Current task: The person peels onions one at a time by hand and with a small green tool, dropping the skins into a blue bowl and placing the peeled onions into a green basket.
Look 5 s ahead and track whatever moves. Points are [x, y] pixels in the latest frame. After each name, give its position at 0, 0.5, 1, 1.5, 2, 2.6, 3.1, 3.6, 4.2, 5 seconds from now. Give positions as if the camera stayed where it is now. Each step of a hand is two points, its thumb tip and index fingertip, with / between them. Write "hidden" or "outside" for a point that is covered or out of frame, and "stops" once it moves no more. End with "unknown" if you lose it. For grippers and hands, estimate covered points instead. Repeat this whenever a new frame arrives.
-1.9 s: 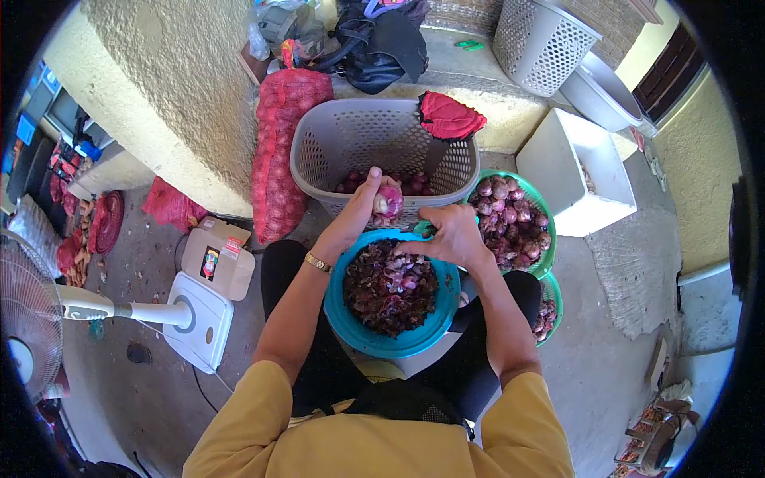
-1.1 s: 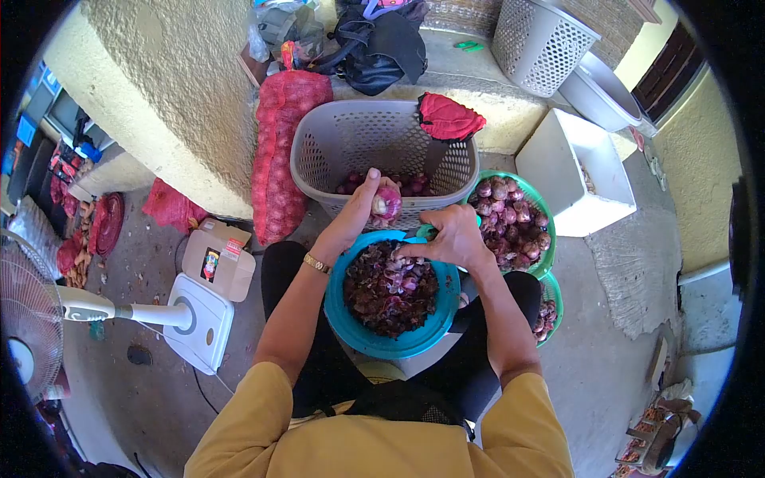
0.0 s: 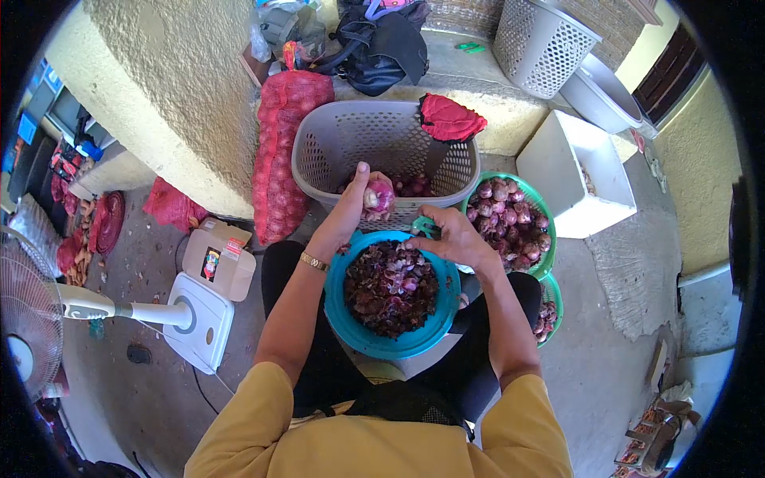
red onion: [378, 195] [385, 198] [392, 203] [393, 202] [390, 202] [388, 193] [391, 198] [393, 200] [399, 196] [387, 185]
left hand: [363, 162]/[388, 193] [368, 165]/[394, 196] [379, 170]/[402, 198] [382, 173]/[403, 204] [378, 169]/[400, 195] [373, 166]/[396, 187] [380, 172]/[404, 190] [382, 173]/[404, 193] [389, 183]/[404, 193] [376, 175]/[390, 178]
right hand: [413, 245]/[418, 224] [410, 235]/[426, 218] [408, 224]/[430, 215] [406, 223]/[428, 218] [405, 232]/[430, 228] [409, 251]/[425, 232] [407, 230]/[428, 215] [405, 226]/[429, 215] [408, 220]/[423, 210] [400, 248]/[424, 239]

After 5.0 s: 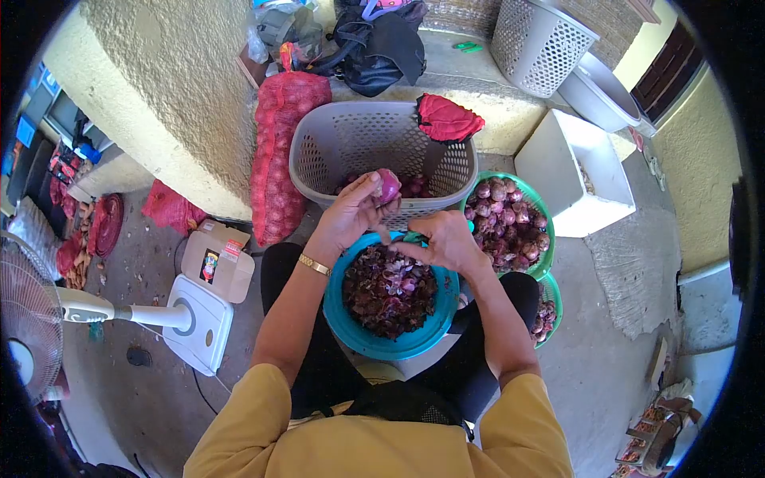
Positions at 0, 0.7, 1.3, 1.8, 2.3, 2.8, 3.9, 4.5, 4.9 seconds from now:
red onion: [384, 186] [383, 188] [384, 184] [371, 182] [402, 216] [399, 222] stops
small green cutting tool: [414, 238] [409, 245] [410, 244] [436, 206] [430, 212] [429, 216] [425, 223] stops
left hand: [373, 177]/[387, 180] [380, 190]/[392, 168] [383, 199]/[389, 164] [345, 162]/[385, 176] [392, 182]/[418, 207] [397, 187]/[416, 204] [403, 194]/[412, 217] [395, 193]/[409, 210] [397, 194]/[406, 214]
right hand: [397, 250]/[422, 241] [406, 259]/[409, 244] [411, 256]/[410, 238] [430, 208]/[425, 208] [407, 239]/[424, 211] [403, 242]/[424, 210] [399, 245]/[423, 215] [398, 242]/[415, 207] [396, 244]/[417, 211]

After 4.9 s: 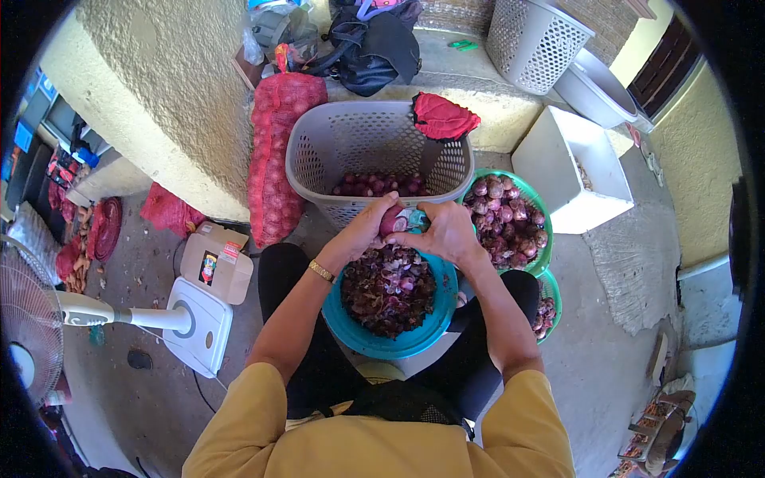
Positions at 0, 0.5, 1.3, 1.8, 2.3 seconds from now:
red onion: [392, 220] [390, 217] [388, 204] [384, 202] [401, 200]
left hand: [393, 193]/[402, 212] [390, 191]/[399, 215] [375, 183]/[395, 198] [361, 184]/[387, 188] [387, 195]/[399, 187]
right hand: [392, 242]/[413, 210] [391, 236]/[406, 208] [386, 225]/[401, 210] [386, 218]/[397, 212] [405, 212]/[414, 217]

